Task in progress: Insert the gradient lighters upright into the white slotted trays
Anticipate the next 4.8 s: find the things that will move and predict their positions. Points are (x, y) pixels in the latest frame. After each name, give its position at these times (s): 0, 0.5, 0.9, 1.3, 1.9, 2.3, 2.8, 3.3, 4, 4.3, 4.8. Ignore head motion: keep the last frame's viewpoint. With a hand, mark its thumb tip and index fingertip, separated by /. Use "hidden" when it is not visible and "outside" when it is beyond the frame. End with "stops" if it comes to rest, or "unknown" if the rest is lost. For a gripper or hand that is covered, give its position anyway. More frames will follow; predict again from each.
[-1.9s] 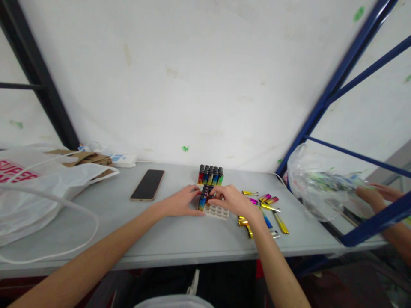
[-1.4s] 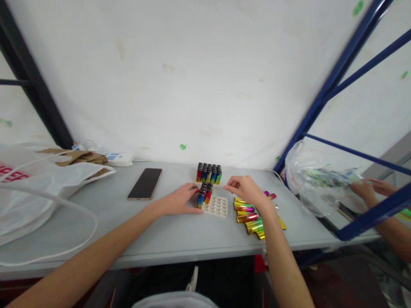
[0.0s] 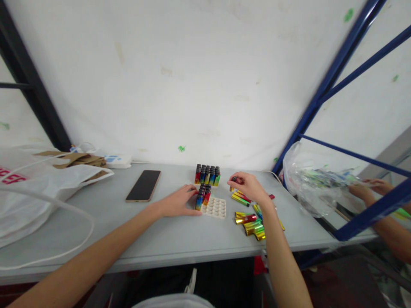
magenta-gold gradient lighter: (234, 182) (228, 179) (226, 182) (225, 181) (208, 201) stops
red-gold gradient lighter: (241, 196) (241, 196) (241, 196) (241, 196) (241, 196) (241, 196) (241, 196) (241, 194) (239, 187) (227, 183) (223, 182)
right hand: (227, 181)/(230, 185) (220, 178)/(225, 185) (217, 180)/(225, 188) (217, 178)/(221, 187) (208, 199)/(210, 196) (207, 202)/(209, 197) (233, 183)/(232, 184) (243, 201)/(242, 199) (236, 186)/(237, 186) (228, 172)/(227, 177) (219, 171)/(219, 178)

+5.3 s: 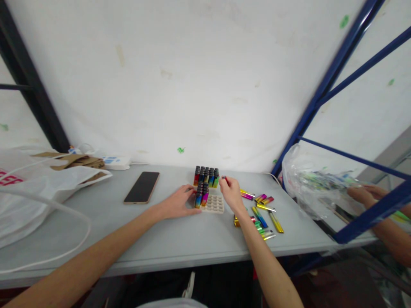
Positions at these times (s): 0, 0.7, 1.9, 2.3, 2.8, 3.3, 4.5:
red-gold gradient lighter: (226, 181) (215, 201) (206, 201) (205, 199) (202, 200) stops
magenta-gold gradient lighter: (247, 196) (247, 196) (247, 196) (247, 196) (247, 196) (248, 193) (230, 177)
right hand: (219, 177)/(223, 188) (209, 196)/(214, 201) (202, 204)/(207, 206) (201, 204)/(211, 204) (253, 189)/(250, 188) (247, 198)/(246, 196) (219, 172)/(221, 183)

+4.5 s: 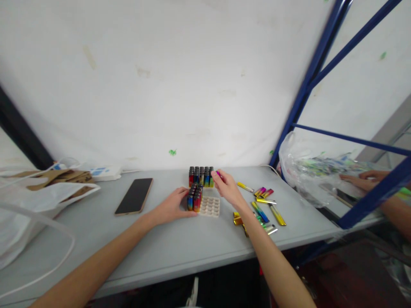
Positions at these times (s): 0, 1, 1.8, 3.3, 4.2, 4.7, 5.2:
magenta-gold gradient lighter: (221, 176) (209, 194) (206, 191) stops
red-gold gradient lighter: (267, 193) (267, 193) (267, 193) hidden (232, 177) (228, 171) (224, 173)
right hand: (212, 172)/(216, 182) (205, 188)/(212, 194) (232, 189)/(230, 185) unknown

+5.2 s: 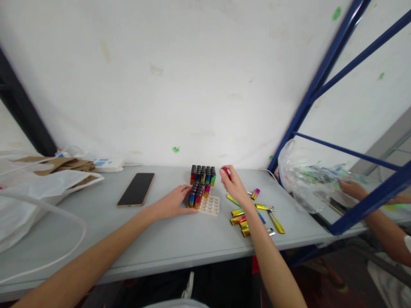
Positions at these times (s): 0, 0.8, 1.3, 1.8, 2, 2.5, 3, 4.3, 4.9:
red-gold gradient lighter: (227, 173) (223, 177) (210, 192) (207, 192) stops
green-gold gradient lighter: hidden hidden hidden hidden hidden hidden hidden (241, 177) (227, 186)
bunch of loose gradient lighters: (250, 219) (250, 219) (250, 219) (250, 219) (250, 219) (247, 219) (236, 198) (233, 196) (233, 196)
right hand: (220, 171)/(220, 176) (215, 174)/(220, 183) (208, 192)/(211, 195) (206, 195)/(211, 199) (207, 193)/(214, 198) (253, 223)/(250, 200) (240, 204)/(238, 190) (242, 168)/(240, 171) (226, 174)/(226, 189)

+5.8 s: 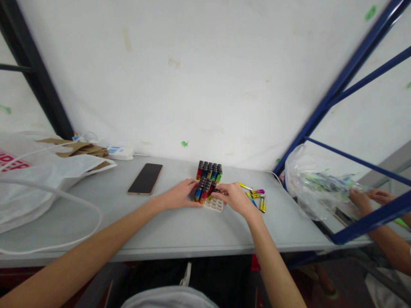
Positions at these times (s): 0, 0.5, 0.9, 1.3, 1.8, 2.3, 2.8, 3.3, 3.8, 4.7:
green-gold gradient lighter: (238, 197) (238, 197) (238, 197) (239, 198) (235, 177) (231, 179) (230, 183) (225, 179) (211, 196) (209, 197)
right hand: (211, 192)/(212, 196) (236, 185)/(236, 190) (243, 194)/(240, 190) (242, 201)/(239, 197) (240, 177)/(239, 168) (231, 173)/(227, 171) (229, 170)/(229, 186) (226, 169)/(218, 182) (211, 191)/(214, 190) (209, 195)/(213, 194)

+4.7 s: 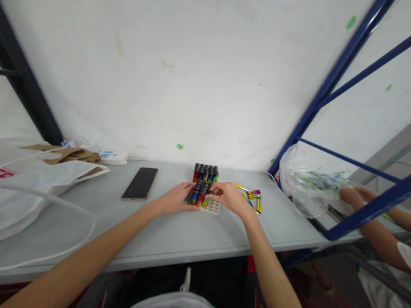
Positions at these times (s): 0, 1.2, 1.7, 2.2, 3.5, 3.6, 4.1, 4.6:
gold metallic lighter: (259, 204) (259, 204) (259, 204) (264, 191) (221, 185) (218, 192) (208, 200) (207, 200)
right hand: (206, 197)/(210, 196) (205, 199)/(211, 199) (264, 183)/(264, 185) (258, 185)/(260, 187) (216, 180)/(214, 187) (215, 182)/(215, 189) (209, 198)/(208, 199) (206, 205)/(210, 210)

